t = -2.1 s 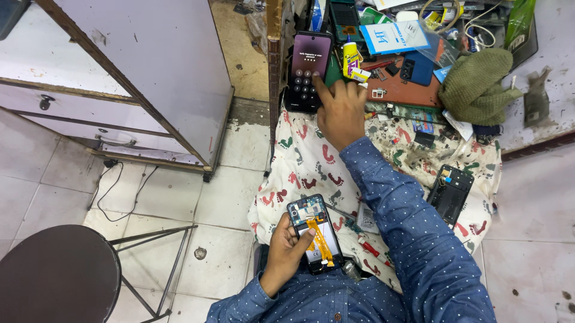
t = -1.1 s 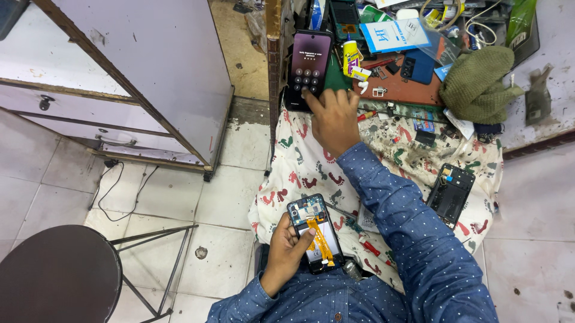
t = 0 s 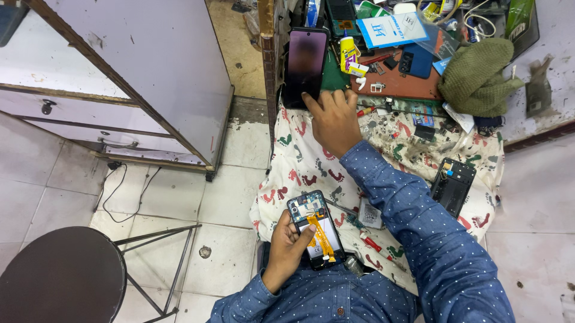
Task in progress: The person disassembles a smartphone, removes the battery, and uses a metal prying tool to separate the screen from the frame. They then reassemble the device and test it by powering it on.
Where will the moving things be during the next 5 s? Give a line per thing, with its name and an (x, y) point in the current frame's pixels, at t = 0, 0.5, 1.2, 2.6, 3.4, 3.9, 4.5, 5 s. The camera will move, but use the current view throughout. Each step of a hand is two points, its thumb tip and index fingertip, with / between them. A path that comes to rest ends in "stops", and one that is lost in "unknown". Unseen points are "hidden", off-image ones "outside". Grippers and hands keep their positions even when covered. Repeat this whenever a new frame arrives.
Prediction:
right hand: (317, 114)/(304, 93) (318, 118)/(303, 102) (315, 117)/(306, 107) (322, 122)/(314, 108) (322, 112)/(305, 91) (326, 81)/(301, 45) (332, 83)/(313, 44) (325, 100)/(306, 84)

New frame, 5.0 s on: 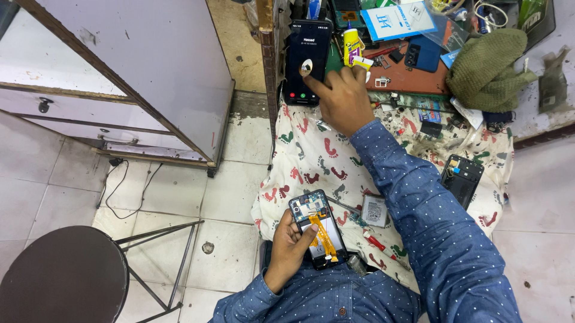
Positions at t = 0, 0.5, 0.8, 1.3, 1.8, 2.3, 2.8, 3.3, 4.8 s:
opened smartphone with orange flex cables: (318, 230) (317, 230) (318, 230) (318, 229) (318, 230) (318, 230) (318, 230) (317, 230) (340, 247)
left hand: (315, 226)/(312, 210) (314, 225)/(312, 208) (314, 225)/(311, 209) (314, 226)/(312, 208) (315, 227)/(311, 209) (315, 227)/(311, 209) (315, 227)/(312, 209) (316, 228)/(312, 210) (338, 255)/(331, 238)
right hand: (325, 96)/(305, 79) (311, 110)/(293, 100) (316, 109)/(302, 100) (324, 102)/(311, 79) (324, 114)/(309, 103) (323, 113)/(308, 100) (319, 103)/(299, 83) (343, 180)/(337, 155) (337, 243)/(340, 228)

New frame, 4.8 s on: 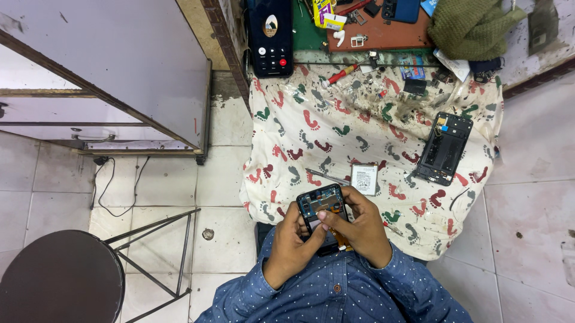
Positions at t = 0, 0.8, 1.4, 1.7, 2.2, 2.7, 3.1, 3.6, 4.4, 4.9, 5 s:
opened smartphone with orange flex cables: (326, 218) (331, 216) (323, 217) (306, 196) (320, 205) (336, 233) (335, 234) (336, 236) (338, 229) (354, 232) (356, 233)
left hand: (325, 226)/(317, 210) (331, 231)/(318, 220) (319, 214)/(317, 192) (295, 205)/(288, 178) (269, 204)/(293, 188) (324, 233)/(333, 188) (326, 238)/(333, 190) (327, 239)/(334, 193) (324, 232)/(329, 192) (336, 247)/(338, 212) (339, 250)/(340, 215)
right hand: (322, 215)/(325, 199) (331, 218)/(333, 204) (333, 210)/(328, 191) (345, 225)/(332, 195) (347, 218)/(352, 181) (362, 212)/(356, 204) (364, 215)/(357, 204) (354, 206)/(350, 199) (364, 190)/(357, 169) (352, 224)/(371, 190) (352, 227)/(371, 193)

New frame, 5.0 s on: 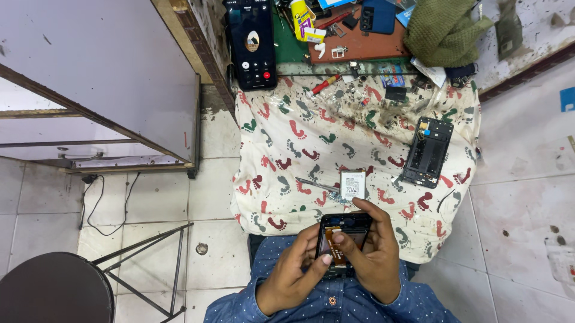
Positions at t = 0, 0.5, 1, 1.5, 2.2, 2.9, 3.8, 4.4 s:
opened smartphone with orange flex cables: (342, 241) (341, 245) (343, 247) (343, 250) (343, 251) (345, 254) (352, 289) (357, 285)
left hand: (327, 259)/(326, 224) (332, 257)/(327, 230) (336, 262)/(335, 232) (331, 259)/(331, 234) (334, 262)/(335, 237) (335, 268)/(338, 242) (334, 293)/(336, 280) (337, 292)/(339, 277)
right hand: (338, 235)/(355, 201) (342, 237)/(349, 213) (346, 237)/(349, 222) (340, 248)/(353, 216) (348, 249)/(354, 231) (350, 253)/(358, 235) (343, 293)/(365, 271) (345, 290)/(363, 279)

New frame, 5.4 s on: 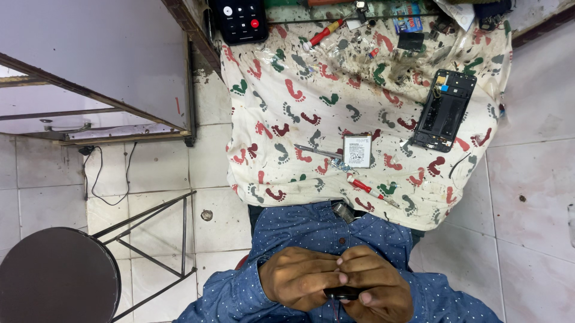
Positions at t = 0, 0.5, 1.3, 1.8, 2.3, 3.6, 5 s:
opened smartphone with orange flex cables: (346, 293) (348, 286) (345, 260) (347, 266) (348, 263) (355, 258) (349, 262)
left hand: (333, 279)/(338, 273) (339, 278)/(344, 268) (337, 265)/(342, 248) (339, 271)/(340, 254) (340, 269)/(341, 251) (336, 263)/(339, 248) (333, 268)/(334, 252)
right hand: (342, 296)/(366, 292) (348, 285)/(372, 281) (347, 267)/(364, 251) (350, 270)/(367, 261) (350, 267)/(371, 260) (342, 268)/(354, 263) (339, 275)/(344, 268)

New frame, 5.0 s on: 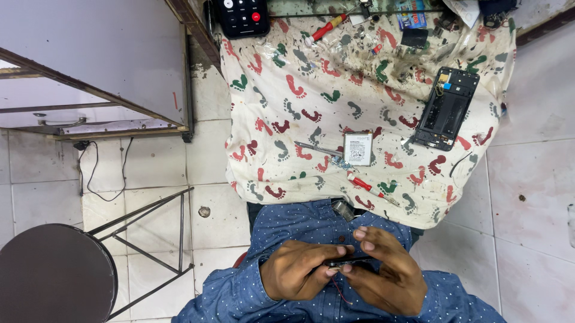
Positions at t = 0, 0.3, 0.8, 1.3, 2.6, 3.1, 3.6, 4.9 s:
opened smartphone with orange flex cables: (351, 261) (351, 262) (350, 263) (351, 262) (359, 271) (358, 269) (357, 267) (332, 214)
left hand: (335, 266)/(336, 251) (337, 268)/(337, 252) (337, 267)/(338, 255) (336, 266)/(337, 254) (341, 276)/(342, 261) (340, 275)/(342, 260) (344, 278)/(343, 257) (321, 212)/(322, 186)
right hand: (341, 274)/(346, 267) (337, 270)/(347, 265) (337, 268)/(346, 266) (338, 269)/(349, 266) (354, 283)/(385, 276) (354, 279)/(385, 272) (354, 276)/(383, 273) (343, 204)/(343, 171)

